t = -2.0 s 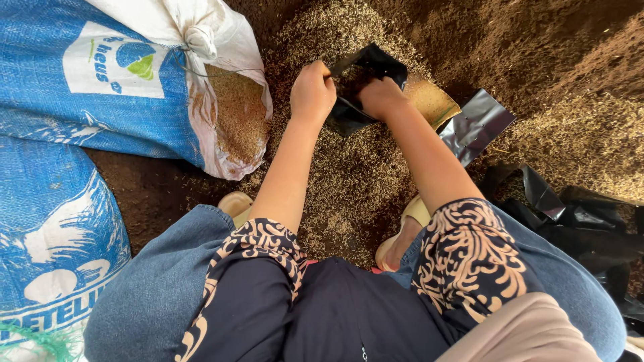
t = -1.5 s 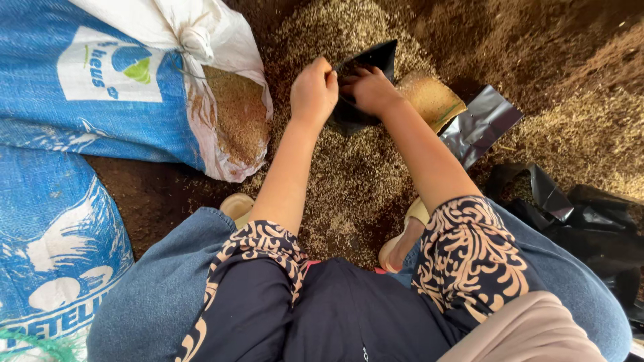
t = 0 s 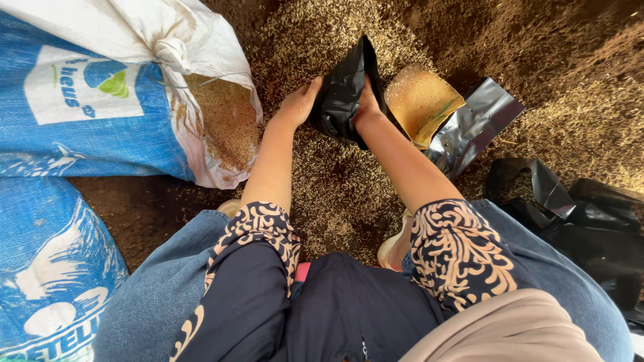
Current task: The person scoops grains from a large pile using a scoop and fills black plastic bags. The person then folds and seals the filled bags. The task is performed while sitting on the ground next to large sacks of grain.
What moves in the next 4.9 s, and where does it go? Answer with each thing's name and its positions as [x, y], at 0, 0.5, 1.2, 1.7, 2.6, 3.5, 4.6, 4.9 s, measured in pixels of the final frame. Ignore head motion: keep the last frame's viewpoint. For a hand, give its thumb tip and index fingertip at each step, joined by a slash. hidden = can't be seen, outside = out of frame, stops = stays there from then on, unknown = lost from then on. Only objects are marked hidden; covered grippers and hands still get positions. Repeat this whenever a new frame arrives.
open black plastic bag with soil mix: [344, 96] [354, 98] [350, 107] [345, 96] [355, 82] [355, 86] [350, 93] [354, 91]
left hand: [317, 79]/[309, 85] [358, 92]/[331, 70] [315, 126]/[321, 128] [310, 136]/[304, 127] [317, 123]/[316, 123] [317, 128]/[315, 126] [335, 128]/[339, 120] [339, 130]/[333, 131]
right hand: [338, 112]/[332, 91] [371, 98]/[406, 91] [391, 98]/[392, 90] [340, 153]/[357, 148] [359, 138]/[361, 139] [356, 141]/[365, 143] [345, 99]/[338, 97] [342, 117]/[343, 120]

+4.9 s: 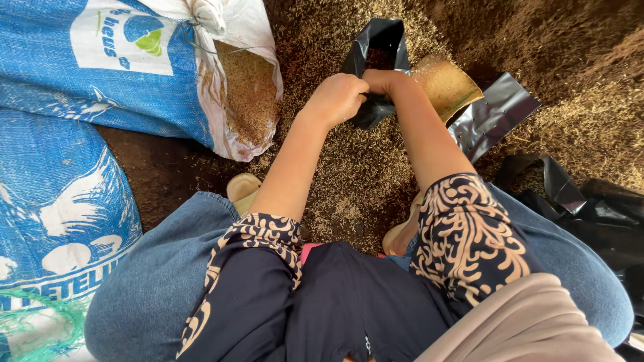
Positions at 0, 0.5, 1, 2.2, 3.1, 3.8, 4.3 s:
open black plastic bag with soil mix: [377, 65] [367, 67] [365, 70] [360, 77] [353, 71] stops
yellow plastic scoop: [448, 86] [448, 86] [448, 86] [448, 86] [430, 88] [427, 125] [414, 135]
left hand: [364, 100]/[356, 100] [354, 109]/[360, 103] [372, 107]/[368, 104] [339, 67]/[318, 64] [295, 64]/[300, 76] [337, 143]/[307, 152] [390, 127]/[357, 129]
right hand: [361, 92]/[362, 96] [360, 96]/[358, 103] [361, 104]/[355, 101] [397, 37]/[405, 34] [457, 92]/[477, 105] [454, 127]/[462, 108] [428, 144]/[439, 121]

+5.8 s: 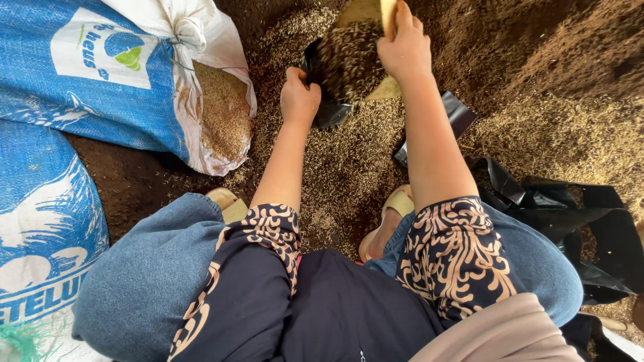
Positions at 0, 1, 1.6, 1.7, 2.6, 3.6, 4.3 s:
open black plastic bag with soil mix: [330, 88] [332, 69] [330, 85] [327, 83] [330, 69] [332, 75] [362, 80]
yellow plastic scoop: [362, 45] [418, 83] [408, 87] stops
left hand: [313, 84]/[302, 77] [310, 38]/[301, 32] [304, 57]/[300, 59] [303, 54]/[298, 55] [310, 67]/[293, 66] [305, 70]/[297, 79] [339, 60]/[336, 70]
right hand: [389, 41]/outside [384, 48]/[399, 47] [368, 64]/[371, 63] [358, 59]/[356, 58] [345, 84]/[325, 77] [359, 67]/[371, 66] [392, 64]/[397, 66]

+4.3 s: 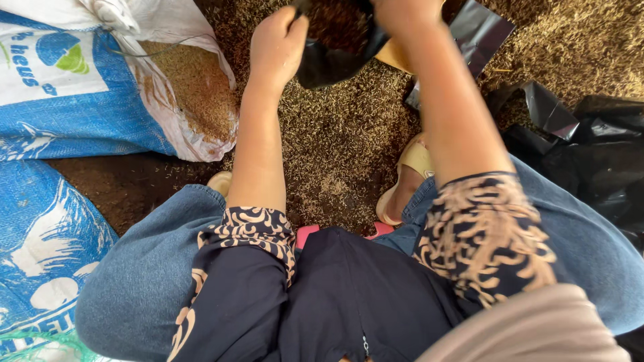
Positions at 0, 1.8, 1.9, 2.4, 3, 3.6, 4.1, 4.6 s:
open black plastic bag with soil mix: [337, 40] [545, 66] stops
flat black plastic bag: [473, 42] [473, 42] [448, 71] [471, 79] [428, 81] [292, 92] [291, 96] [303, 98]
flat black plastic bag: hidden hidden [442, 75] [468, 82] [425, 77] [296, 80] [297, 82] [304, 79]
left hand: [302, 21]/[303, 35] [459, 124]/[453, 112] [439, 126]/[434, 114] [417, 113]/[413, 90] [407, 100]/[405, 80] [275, 86]/[300, 90] [268, 85]/[298, 87] [303, 105]/[296, 101]
right hand: [377, 3]/[385, 3] [482, 43]/[468, 28] [469, 45]/[452, 28] [477, 65]/[464, 60] [440, 25]/[425, 7] [308, 129]/[302, 109] [304, 116]/[302, 101] [313, 89]/[318, 81]

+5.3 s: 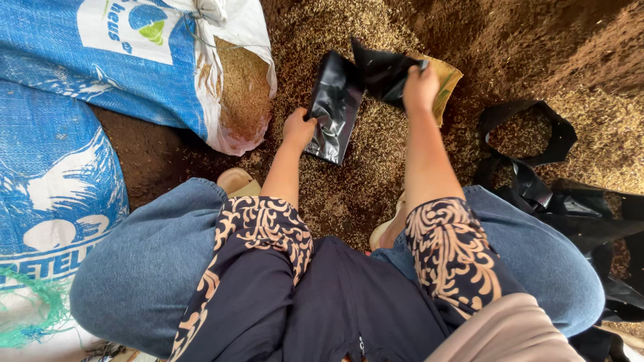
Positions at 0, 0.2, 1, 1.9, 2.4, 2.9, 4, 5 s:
flat black plastic bag: [333, 108] [322, 108] [228, 165] stops
flat black plastic bag: [385, 72] [409, 58] [351, 86] [349, 85] [352, 97] [347, 90] [358, 72] [359, 52]
left hand: [314, 117]/[306, 107] [304, 119]/[300, 111] [199, 165]/[193, 156] [344, 79]/[342, 83] [355, 74]/[358, 69] [344, 76]/[349, 75] [341, 100]/[338, 106] [337, 99]/[331, 99]
right hand: [414, 67]/[413, 68] [437, 55]/[438, 52] [364, 69]/[366, 64] [385, 84]/[397, 69] [370, 78]/[368, 72] [364, 76]/[365, 80] [374, 88]/[377, 94] [374, 89]/[378, 86]

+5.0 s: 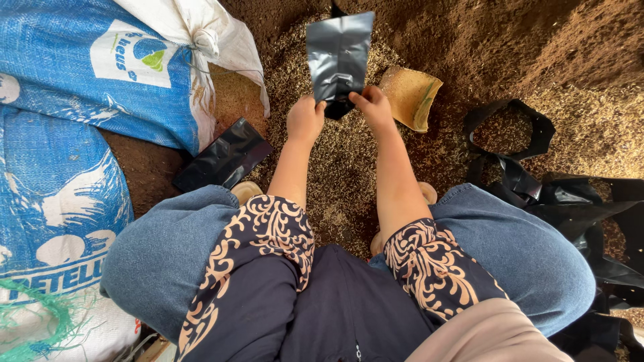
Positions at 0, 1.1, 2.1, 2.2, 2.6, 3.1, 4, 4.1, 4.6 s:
flat black plastic bag: [338, 62] [327, 93] [332, 79] [330, 76] [330, 85] [340, 94] [343, 107] [343, 106] [339, 82]
left hand: [323, 104]/[318, 105] [309, 90]/[310, 83] [329, 79]/[333, 83] [329, 81]/[333, 84] [329, 84]/[334, 87] [311, 83]/[316, 86] [325, 83]/[322, 87] [326, 83]/[324, 87] [325, 91]/[318, 99]
right hand: [355, 93]/[358, 91] [367, 92]/[354, 83] [336, 83]/[337, 78] [335, 83]/[338, 81] [339, 84]/[339, 84] [361, 79]/[360, 81] [359, 78]/[365, 81] [362, 78]/[368, 82] [348, 93]/[360, 102]

